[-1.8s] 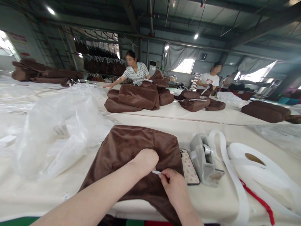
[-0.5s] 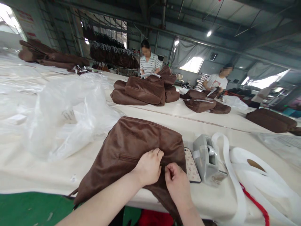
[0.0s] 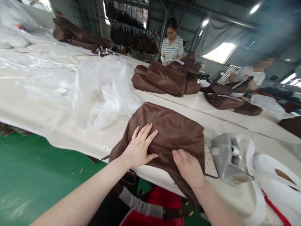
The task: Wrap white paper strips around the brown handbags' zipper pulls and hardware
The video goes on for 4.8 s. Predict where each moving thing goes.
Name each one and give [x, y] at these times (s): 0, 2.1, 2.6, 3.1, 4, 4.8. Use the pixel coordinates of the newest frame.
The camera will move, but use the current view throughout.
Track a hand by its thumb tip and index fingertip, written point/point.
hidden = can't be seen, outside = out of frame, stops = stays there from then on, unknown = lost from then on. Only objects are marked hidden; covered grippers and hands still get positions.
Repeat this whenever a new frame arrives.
brown handbag: [162, 138] hidden [178, 141] [177, 141] [175, 143] [177, 145]
white paper strip: hidden [94, 118] [105, 149] [126, 207] outside [112, 181]
left hand: [157, 155]/[158, 132] [97, 118]/[100, 121] unknown

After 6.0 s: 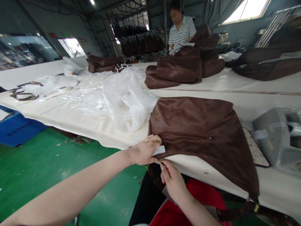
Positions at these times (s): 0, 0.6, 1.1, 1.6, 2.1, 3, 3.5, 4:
brown handbag: [200, 131] [200, 129] [200, 129] [197, 132] [190, 134] [194, 132] [197, 131] [199, 130]
white paper strip: [159, 150] [159, 148] [161, 148] [146, 143] [118, 199] [122, 210] [128, 204] [136, 202]
left hand: [158, 161]/[161, 149] [156, 157]/[161, 148] [166, 159]/[162, 147] [145, 147]/[153, 149] [121, 201]/[118, 208] [127, 215]/[121, 221] [134, 205]/[132, 208] [136, 201]/[137, 206]
right hand: [162, 165]/[157, 166] [162, 167]/[157, 162] [156, 170]/[155, 172] [151, 184]/[152, 193] [135, 203]/[139, 201] [140, 190]/[142, 187] [143, 183]/[145, 183] [142, 193]/[143, 185]

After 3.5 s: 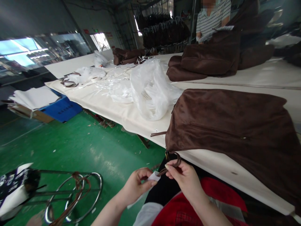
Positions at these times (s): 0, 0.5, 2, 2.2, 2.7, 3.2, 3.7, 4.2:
white paper strip: [151, 180] [158, 180] [154, 181] [157, 175] [162, 177] [166, 173] [163, 176] [166, 152]
left hand: [157, 182]/[155, 184] [158, 179]/[159, 184] [163, 163]/[155, 175] [165, 161]/[158, 172] [167, 156]/[167, 168] [164, 155]/[167, 162] [166, 151]/[168, 160] [165, 158]/[167, 156]
right hand: [167, 165]/[167, 166] [165, 173]/[164, 168] [169, 163]/[168, 166] [170, 161]/[169, 168] [170, 160]/[171, 167] [171, 157]/[170, 162] [170, 152]/[168, 158] [167, 151]/[166, 160]

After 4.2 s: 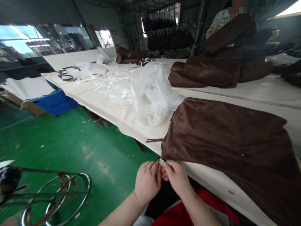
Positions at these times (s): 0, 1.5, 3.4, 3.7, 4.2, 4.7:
brown handbag: [229, 138] [230, 140] [213, 139] [225, 140] [223, 138] [224, 136]
white paper strip: [161, 162] [151, 188] [164, 162] [162, 165] [163, 164] [162, 166]
left hand: [159, 169]/[162, 166] [166, 171]/[166, 179] [164, 166]/[166, 169] [161, 167]/[164, 174] [158, 170]/[161, 177] [161, 165]/[161, 174]

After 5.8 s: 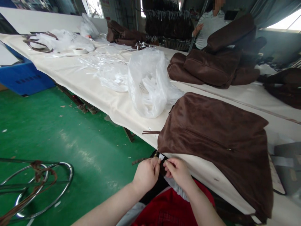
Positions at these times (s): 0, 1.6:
white paper strip: [161, 158] [148, 188]
left hand: [159, 162]/[160, 169] [159, 167]/[164, 178]
right hand: [164, 161]/[163, 166] [161, 157]/[157, 161]

